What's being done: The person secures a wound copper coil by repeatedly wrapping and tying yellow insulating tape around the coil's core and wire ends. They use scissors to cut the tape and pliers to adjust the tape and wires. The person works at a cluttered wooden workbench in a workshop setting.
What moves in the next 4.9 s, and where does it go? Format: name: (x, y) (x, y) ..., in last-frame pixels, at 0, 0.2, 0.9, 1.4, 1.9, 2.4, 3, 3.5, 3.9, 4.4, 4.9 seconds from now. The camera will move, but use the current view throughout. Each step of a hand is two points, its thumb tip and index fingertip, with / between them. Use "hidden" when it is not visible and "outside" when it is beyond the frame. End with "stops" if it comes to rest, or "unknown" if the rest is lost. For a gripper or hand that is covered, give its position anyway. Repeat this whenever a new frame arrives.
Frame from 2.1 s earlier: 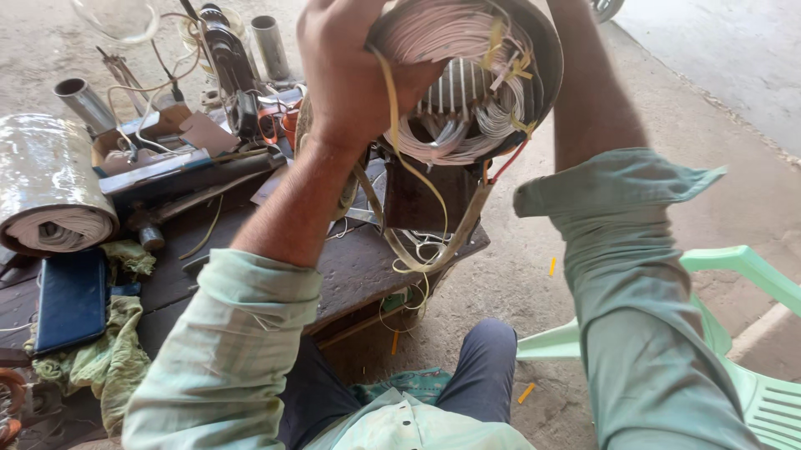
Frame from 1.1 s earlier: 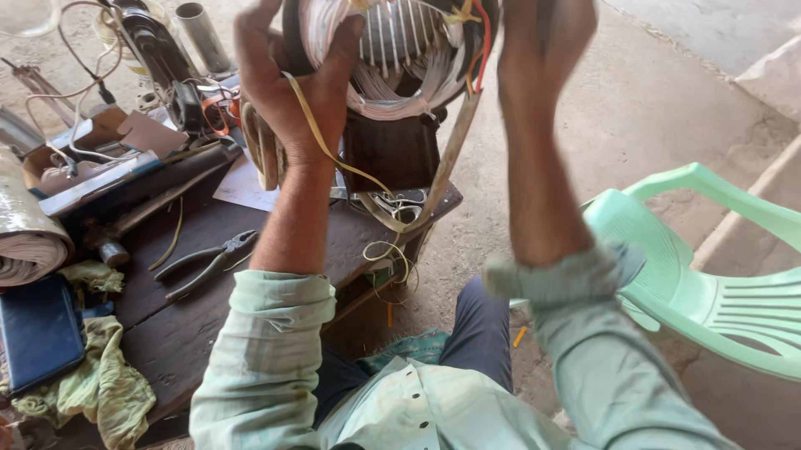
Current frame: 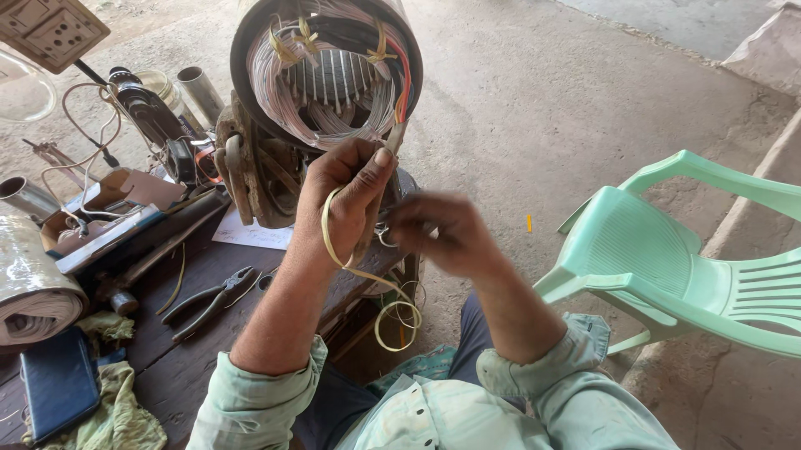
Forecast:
yellow insulating tape strip: (357, 273) (377, 266) (374, 248) (398, 236) (396, 229) (385, 230) (395, 228) (419, 292) (424, 308) (430, 327) (430, 327)
beige sheathed lead cable: (373, 215) (401, 173) (416, 201) (427, 186) (426, 189) (405, 196) (418, 194) (422, 204) (407, 198) (394, 198) (389, 167)
left hand: (387, 159)/(386, 178) (415, 161)/(396, 167) (397, 142)/(405, 147) (400, 110)/(411, 122) (389, 98)/(404, 109) (397, 104)/(387, 105) (403, 98)/(383, 107) (402, 106)/(391, 114) (395, 112)/(381, 106) (412, 95)/(386, 98) (394, 165)/(376, 121)
right hand: (398, 225)/(393, 213) (430, 137)/(424, 123) (421, 112)/(407, 93) (431, 114)/(425, 77) (424, 124)/(430, 121) (407, 125)/(413, 136) (410, 126)/(409, 113) (412, 119)/(418, 107) (399, 130)/(406, 150) (397, 136)/(402, 157) (389, 130)/(431, 69)

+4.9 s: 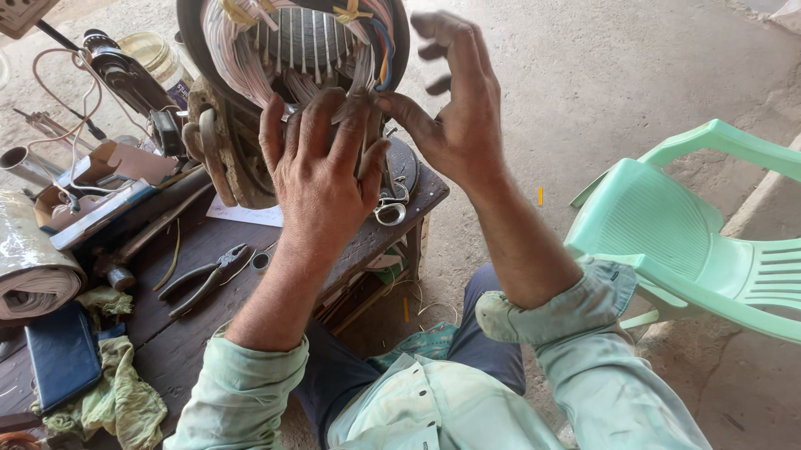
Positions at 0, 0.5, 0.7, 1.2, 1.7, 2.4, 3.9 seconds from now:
beige sheathed lead cable: (372, 148) (361, 161) (347, 216) (342, 218) hidden hidden hidden
left hand: (382, 143)/(360, 93) (369, 128)/(373, 94) (365, 127)/(373, 94) (366, 128)/(367, 95) (361, 144)/(369, 97) (365, 147)/(371, 101) (353, 261)/(344, 257)
right hand: (376, 103)/(423, 30) (388, 79)/(406, 0) (384, 69)/outside (405, 76)/(411, 40) (396, 88)/(400, 64) (415, 80)/(409, 60) (430, 263)/(432, 254)

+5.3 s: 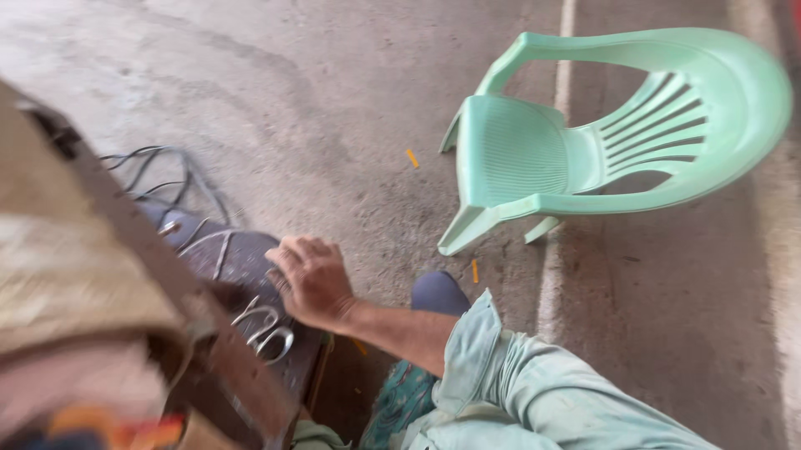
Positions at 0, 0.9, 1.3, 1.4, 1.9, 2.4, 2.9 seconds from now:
yellow insulating tape strip: hidden (385, 387) outside outside outside outside outside
left hand: (321, 326)/(320, 333) (401, 360)/(404, 358) (322, 410)/(358, 412) (339, 404)/(375, 408) (294, 426)/(331, 422) outside outside
right hand: (264, 269)/(267, 247) (241, 276)/(255, 236) (386, 387)/(388, 397) (390, 383)/(378, 396) (448, 289)/(413, 291) outside (402, 410)/(403, 393)

